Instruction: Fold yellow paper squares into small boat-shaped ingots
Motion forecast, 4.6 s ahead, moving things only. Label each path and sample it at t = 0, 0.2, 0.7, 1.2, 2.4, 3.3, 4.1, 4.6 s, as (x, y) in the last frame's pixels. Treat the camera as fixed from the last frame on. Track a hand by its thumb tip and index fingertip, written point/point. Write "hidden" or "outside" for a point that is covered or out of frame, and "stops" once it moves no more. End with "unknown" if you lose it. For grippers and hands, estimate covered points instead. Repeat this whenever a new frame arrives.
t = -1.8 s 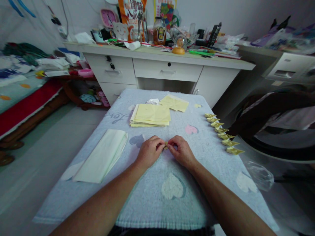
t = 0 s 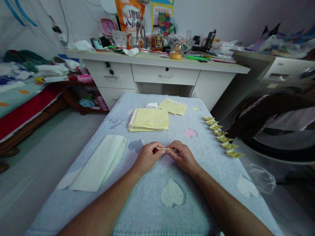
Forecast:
folded yellow paper ingot: (165, 149) (166, 148) (169, 151) (167, 154) (169, 148) (169, 149) (170, 151) (170, 155)
right hand: (167, 151)/(167, 151) (168, 151)/(168, 150) (167, 153)/(168, 153) (169, 151)/(171, 156) (168, 152)/(170, 155) (170, 148)/(174, 147) (172, 151)/(170, 153) (171, 154)/(169, 156)

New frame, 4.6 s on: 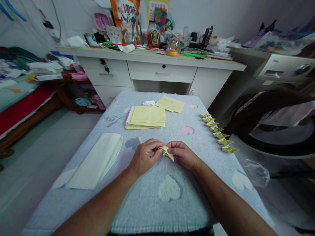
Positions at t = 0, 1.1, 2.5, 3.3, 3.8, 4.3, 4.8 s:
folded yellow paper ingot: (166, 152) (163, 143) (161, 146) (168, 142) (221, 142) (225, 148) (211, 117)
left hand: (161, 149)/(165, 147) (160, 144)/(161, 143) (157, 149)/(160, 146) (154, 146)/(158, 140) (155, 147)/(158, 143) stops
right hand: (167, 151)/(166, 153) (169, 146)/(169, 141) (170, 147)/(166, 144) (180, 139)/(175, 140) (232, 141)/(228, 140) (236, 148)/(233, 146) (222, 118)/(219, 116)

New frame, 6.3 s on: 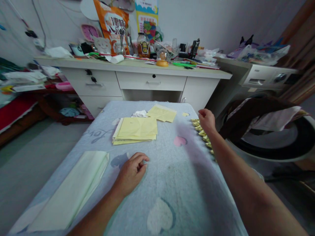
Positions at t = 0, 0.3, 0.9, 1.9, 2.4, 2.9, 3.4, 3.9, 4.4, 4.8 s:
yellow paper square: (138, 128) (138, 128) (136, 127) (149, 145) (154, 157) (155, 162) (155, 162) stops
left hand: (145, 165)/(149, 162) (145, 165)/(150, 162) (145, 164)/(150, 161) (145, 161)/(147, 156) (147, 166)/(147, 153) (149, 166)/(150, 156) (145, 164)/(144, 148) (145, 164)/(149, 156) (144, 162)/(149, 155) (144, 162)/(146, 154)
right hand: (200, 116)/(198, 113) (172, 130)/(169, 129) (158, 132)/(154, 131) (176, 148)/(170, 142) (167, 161)/(161, 160) (165, 162)/(163, 158) (167, 161)/(168, 143) (167, 162)/(169, 144) (168, 160)/(168, 146) (168, 160)/(167, 150)

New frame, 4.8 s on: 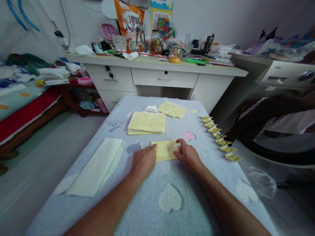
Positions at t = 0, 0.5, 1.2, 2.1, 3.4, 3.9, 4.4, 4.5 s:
left hand: (154, 152)/(156, 146) (154, 152)/(155, 145) (153, 151)/(153, 145) (154, 151)/(153, 145) (154, 159)/(154, 145) (151, 160)/(153, 145) stops
right hand: (177, 152)/(176, 143) (177, 152)/(176, 146) (176, 152)/(176, 146) (176, 151)/(175, 147) (158, 159)/(168, 151) (171, 157)/(175, 138) (181, 153)/(180, 135) (177, 154)/(173, 140)

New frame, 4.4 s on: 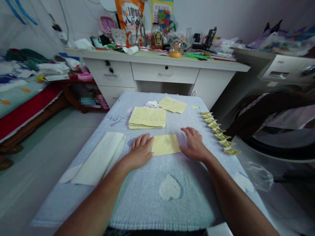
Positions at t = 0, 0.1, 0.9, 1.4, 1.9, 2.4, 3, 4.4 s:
yellow paper square: (165, 145) (165, 145) (163, 144) (165, 145) (166, 145) (169, 135) (163, 134) (168, 147)
left hand: (151, 153)/(153, 140) (151, 153)/(154, 139) (157, 153)/(158, 150) (155, 154)/(157, 138) (156, 154)/(158, 135) (162, 146)/(151, 129) (160, 142)/(159, 138) (159, 153)/(164, 153)
right hand: (181, 147)/(180, 130) (176, 148)/(172, 134) (162, 152)/(167, 139) (181, 148)/(182, 128) (177, 141)/(175, 129) (179, 135)/(182, 131) (180, 138)/(184, 127) (173, 163)/(172, 163)

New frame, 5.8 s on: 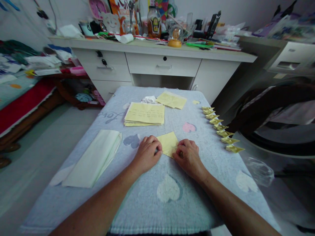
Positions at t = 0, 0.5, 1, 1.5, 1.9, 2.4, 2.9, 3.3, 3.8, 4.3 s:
left hand: (160, 151)/(161, 151) (160, 154)/(162, 153) (162, 157)/(164, 153) (162, 154)/(165, 148) (161, 152)/(166, 153) (164, 156)/(165, 154) (165, 153)/(164, 154) (164, 153)/(164, 153) (164, 153)/(168, 148) (164, 153)/(173, 148)
right hand: (175, 153)/(177, 157) (174, 159)/(173, 157) (180, 159)/(174, 157) (184, 156)/(177, 155) (180, 157)/(173, 156) (174, 151)/(176, 152) (175, 148)/(178, 151) stops

